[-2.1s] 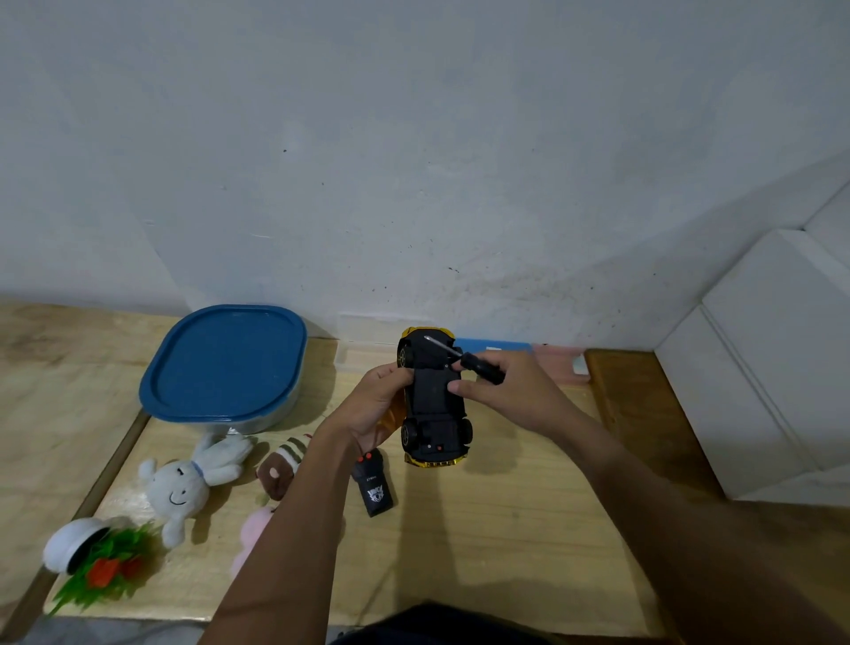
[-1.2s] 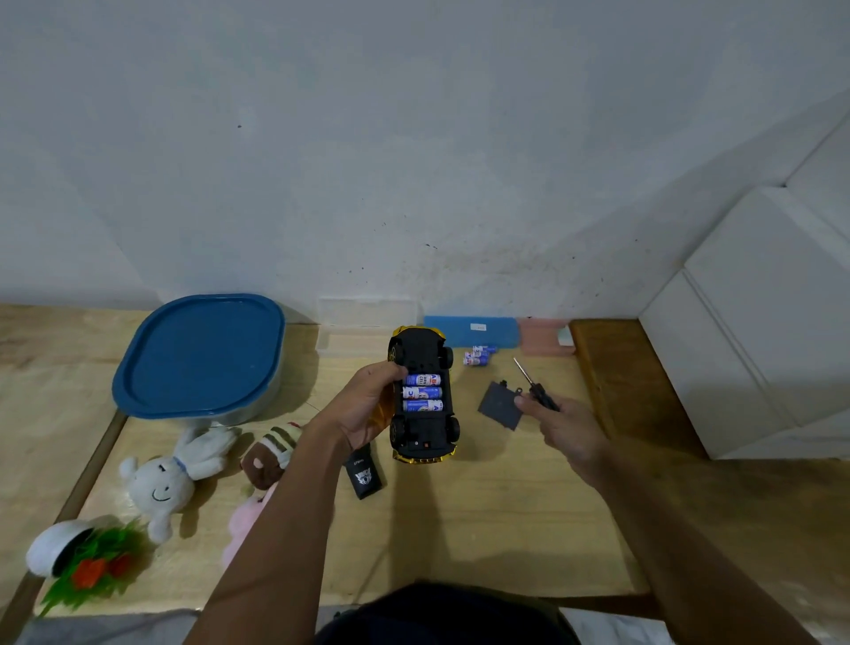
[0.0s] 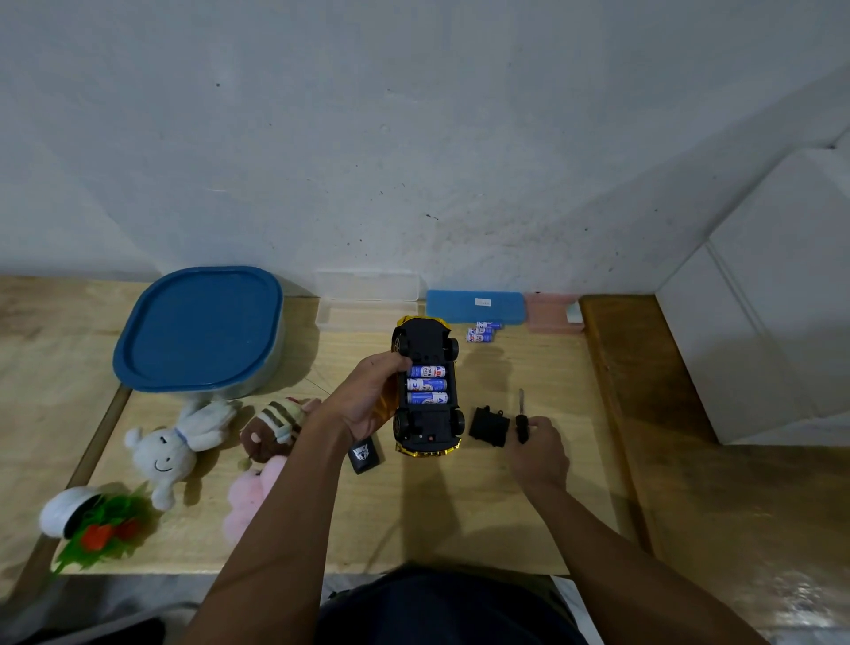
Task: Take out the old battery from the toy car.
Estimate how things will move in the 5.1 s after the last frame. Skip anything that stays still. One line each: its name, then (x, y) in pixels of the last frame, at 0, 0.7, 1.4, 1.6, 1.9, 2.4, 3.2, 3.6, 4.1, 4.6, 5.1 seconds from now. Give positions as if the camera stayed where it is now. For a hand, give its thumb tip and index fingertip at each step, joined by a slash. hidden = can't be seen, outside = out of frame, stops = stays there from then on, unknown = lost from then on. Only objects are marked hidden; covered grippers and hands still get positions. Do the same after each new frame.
black-handled screwdriver: (522, 420) (502, 465) stops
blue and white battery: (426, 372) (426, 372) (427, 365) (426, 362) (430, 363) (428, 363) (481, 368) (460, 377) (451, 377) (449, 387) (487, 371)
blue and white battery: (426, 384) (426, 384) (426, 384) (426, 384) (426, 384) (426, 384) (426, 384) (423, 383) (428, 385) (421, 385) (476, 353)
left hand: (413, 365)/(433, 360) (408, 353)/(429, 353) (419, 356)/(431, 347) (418, 353)/(432, 343) (424, 353)/(436, 344) (414, 348)/(433, 347) (412, 355)/(432, 354) (414, 351)/(432, 351) (422, 357)/(439, 355) (416, 351)/(437, 351) (401, 344)/(426, 347)
right hand: (511, 426)/(523, 427) (482, 367)/(478, 358) (438, 362)/(444, 356) (435, 356)/(442, 353) (439, 355)/(446, 357) (440, 367)/(441, 345) (480, 340)/(461, 342) (411, 376)/(430, 368) (417, 388)/(426, 376) (416, 390)/(418, 379) (494, 318)/(473, 345)

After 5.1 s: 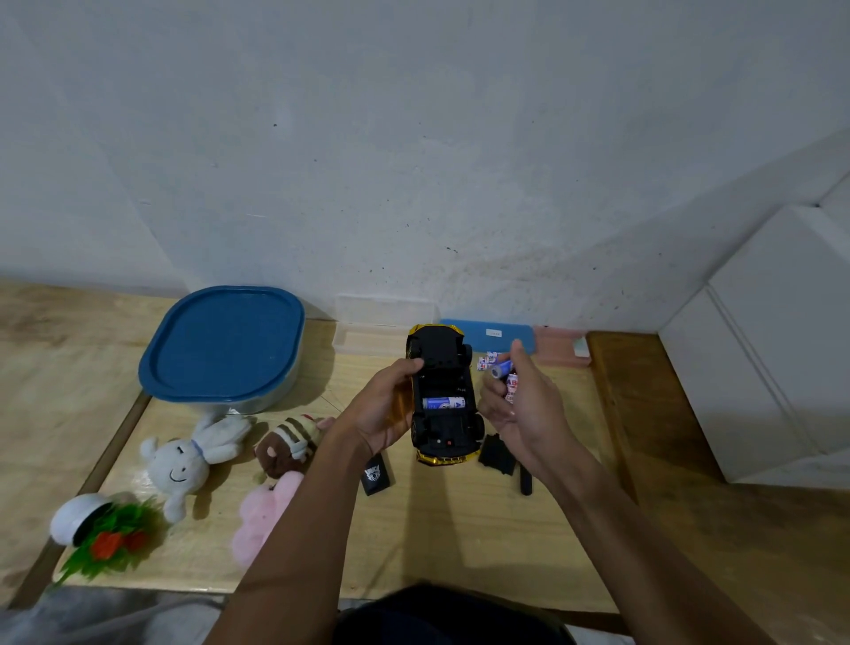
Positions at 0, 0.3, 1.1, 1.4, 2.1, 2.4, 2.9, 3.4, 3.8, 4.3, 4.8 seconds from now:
black and yellow toy car: (442, 394) (441, 393) (432, 381) (432, 376) (439, 371) (441, 375) (434, 378) (430, 377) (428, 376) (432, 383) (436, 386)
blue and white battery: (511, 387) (518, 400) (481, 395) (480, 391) (482, 392) (482, 395) (495, 399) (490, 392) (484, 399) stops
blue and white battery: (502, 370) (519, 381) hidden hidden hidden hidden (488, 394) (484, 385) (479, 391) stops
blue and white battery: (444, 403) (444, 403) (440, 393) (443, 390) (450, 385) (451, 390) (443, 391) (439, 390) (437, 391) (444, 395) (446, 390)
left hand: (423, 363)/(446, 368) (422, 363)/(443, 365) (423, 357)/(433, 357) (424, 357)/(435, 349) (432, 357)/(442, 341) (433, 359)/(444, 342) (423, 355)/(438, 347) (420, 356)/(430, 347) (418, 355)/(430, 345) (420, 358)/(435, 352) (424, 360)/(441, 358)
right hand: (513, 342)/(494, 366) (506, 358)/(508, 365) (453, 397)/(456, 386) (451, 392)/(457, 381) (444, 386)/(461, 379) (446, 386)/(462, 388) (451, 393)/(451, 377) (449, 391)/(456, 386) (447, 386)/(455, 396) (447, 398)/(447, 387) (439, 388)/(443, 384)

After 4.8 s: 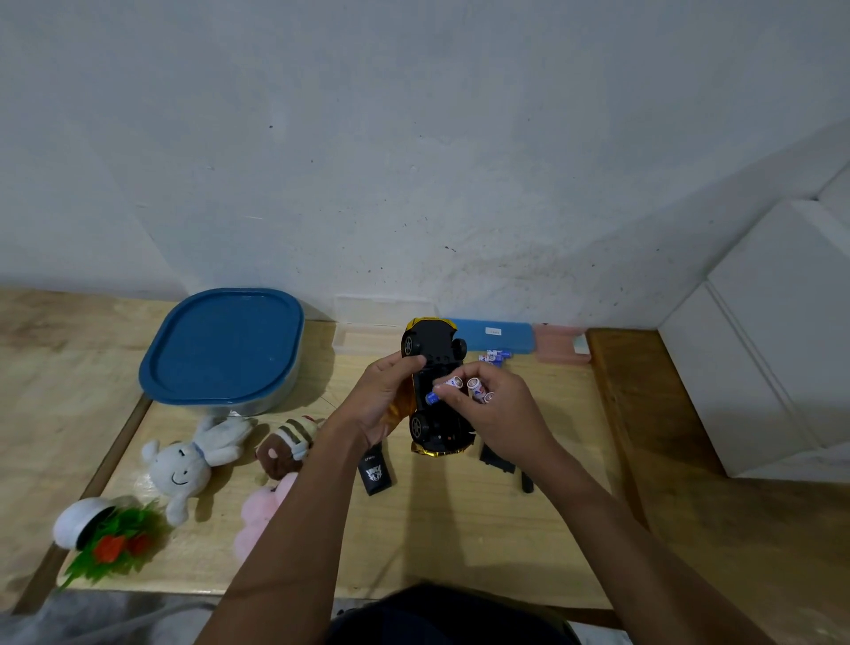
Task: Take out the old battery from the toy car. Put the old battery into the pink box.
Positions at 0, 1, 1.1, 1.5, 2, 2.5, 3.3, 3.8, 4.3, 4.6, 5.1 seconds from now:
black and yellow toy car: (436, 386) (469, 456) (466, 451) (459, 441) stops
blue and white battery: (483, 395) (556, 452) (555, 447) (539, 426) hidden hidden hidden hidden hidden hidden hidden
blue and white battery: (475, 387) (554, 435) (553, 430) (538, 411) (583, 415) (626, 418) hidden hidden (596, 321) (603, 323) (556, 344)
left hand: (424, 360)/(440, 357) (457, 432)/(457, 432) (453, 423)/(461, 423) (448, 412)/(453, 408) (447, 411)/(444, 413) (516, 365)/(515, 360) (549, 356)/(541, 351) (548, 356)/(535, 356) (554, 357)/(537, 353) stops
right hand: (439, 387)/(443, 384) (543, 406)/(540, 427) (540, 402)/(538, 420) (526, 385)/(523, 403) (531, 390)/(539, 410) (593, 406)/(597, 424) (567, 355)/(570, 337) (565, 352)/(568, 348) (577, 321)/(589, 314) (583, 312)/(589, 322) (551, 344)/(544, 332)

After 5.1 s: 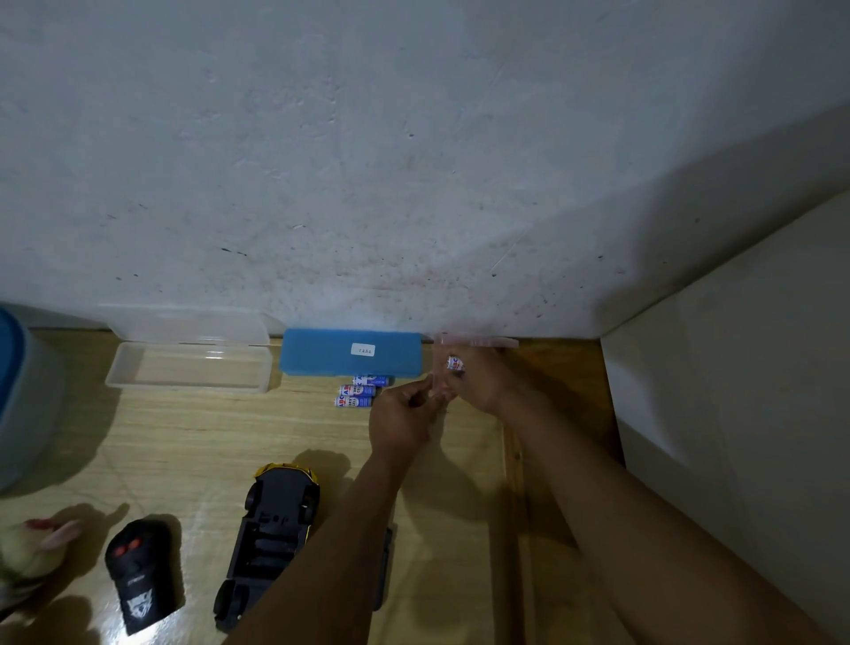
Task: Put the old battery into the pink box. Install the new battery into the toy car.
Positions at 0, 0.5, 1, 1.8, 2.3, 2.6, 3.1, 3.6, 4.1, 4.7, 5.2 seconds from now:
black and yellow toy car: (268, 543) (268, 543) (268, 543) (268, 543) (268, 543) (268, 543) (278, 553) (214, 530) (207, 512) (148, 549) (147, 558)
blue and white battery: (353, 402) (353, 402) (353, 402) (353, 402) (353, 402) (353, 402) (347, 399) (344, 411) (250, 471) (185, 498) (182, 505)
left hand: (450, 389)/(435, 374) (450, 389)/(433, 374) (448, 390)/(438, 374) (446, 383)/(448, 379) (430, 399)/(426, 405) (309, 461)/(270, 428) (307, 529)/(271, 512) (210, 480)/(256, 489) (178, 451)/(253, 461) (122, 479)/(211, 494) (138, 506)/(184, 468)
right hand: (444, 368)/(440, 345) (476, 373)/(479, 360) (478, 381)/(479, 365) (471, 391)/(470, 369) (470, 386)/(472, 371) (395, 466)/(388, 445) (354, 422)/(343, 395) (339, 413)/(335, 404) (245, 470)/(251, 462) (165, 527)/(192, 516) (150, 535)/(215, 492)

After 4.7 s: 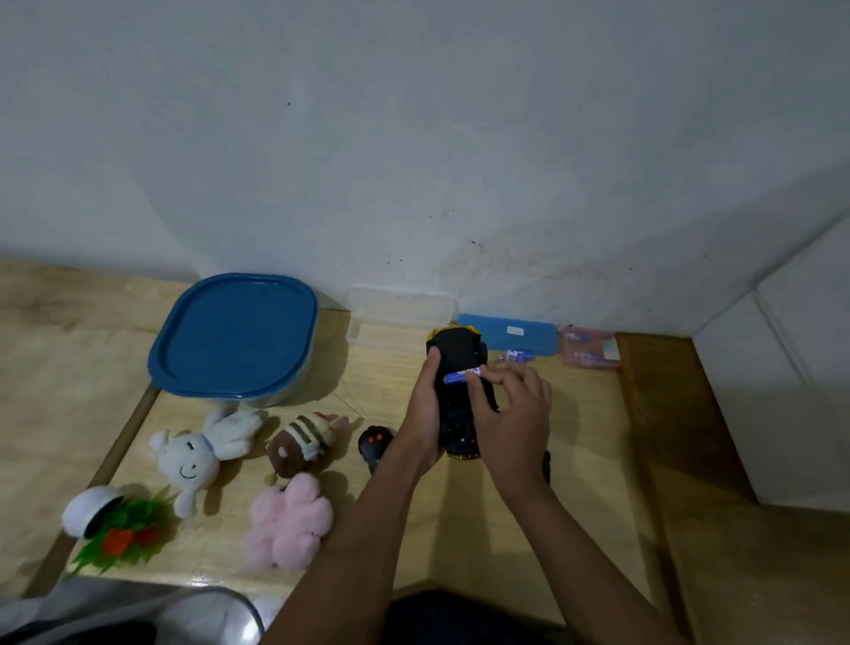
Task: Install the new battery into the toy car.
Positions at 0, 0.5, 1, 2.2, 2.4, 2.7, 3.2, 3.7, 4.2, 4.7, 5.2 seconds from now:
black and yellow toy car: (460, 391) (460, 396) (461, 391) (440, 362) (438, 366) (432, 374) (430, 379) (450, 381) (466, 370) (464, 354) (454, 356)
blue and white battery: (464, 375) (461, 378) (446, 364) stops
blue and white battery: (513, 359) (513, 359) (513, 359) (450, 350) (439, 362) (430, 375) (439, 371) (456, 376) (450, 380) stops
left hand: (440, 353)/(483, 371) (456, 364)/(463, 357) (459, 367)/(465, 367) (423, 331)/(462, 339) (427, 333)/(462, 347) (419, 335)/(450, 347) (417, 345)/(454, 355) (433, 347)/(468, 353) (453, 339)/(478, 351) (447, 329)/(477, 340) (440, 328)/(469, 343)
right hand: (472, 377)/(482, 376) (473, 374)/(491, 366) (510, 373)/(504, 369) (452, 357)/(448, 335) (439, 371)/(436, 352) (426, 382)/(425, 364) (423, 385)/(422, 368) (438, 379)/(449, 361) (508, 363)/(497, 364) (525, 364)/(521, 357) (525, 339)/(525, 328)

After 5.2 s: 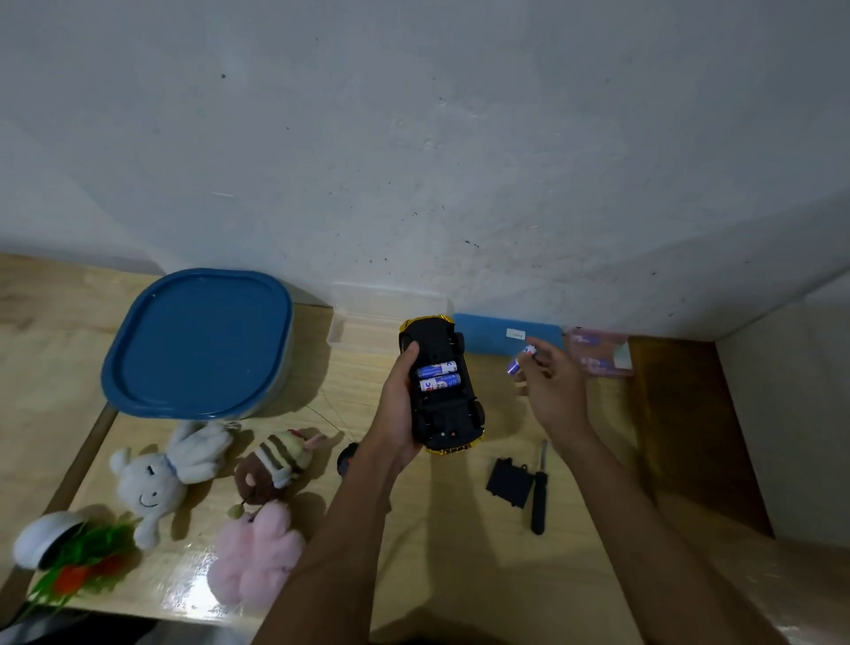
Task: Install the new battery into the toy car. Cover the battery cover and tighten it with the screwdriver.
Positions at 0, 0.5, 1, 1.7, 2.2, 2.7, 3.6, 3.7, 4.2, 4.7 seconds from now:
black and yellow toy car: (440, 383) (432, 409) (426, 427) (435, 431) (436, 422) (439, 420) (435, 450) stops
black battery cover: (510, 483) (510, 483) (510, 483) (510, 483) (507, 479) (503, 476) (439, 438) stops
blue and white battery: (522, 359) (459, 410) (433, 431) (438, 437) (442, 426) (442, 426) (442, 426) hidden hidden hidden
left hand: (425, 348)/(460, 360) (412, 371)/(459, 379) (407, 389)/(451, 398) (424, 395)/(457, 400) (427, 388)/(456, 396) (430, 386)/(458, 396) (422, 401)/(463, 412) stops
right hand: (524, 354)/(525, 339) (461, 414)/(471, 398) (452, 431)/(469, 408) (452, 438)/(448, 439) (508, 485)/(515, 458) (496, 472)/(502, 455) (430, 424)/(430, 409) stops

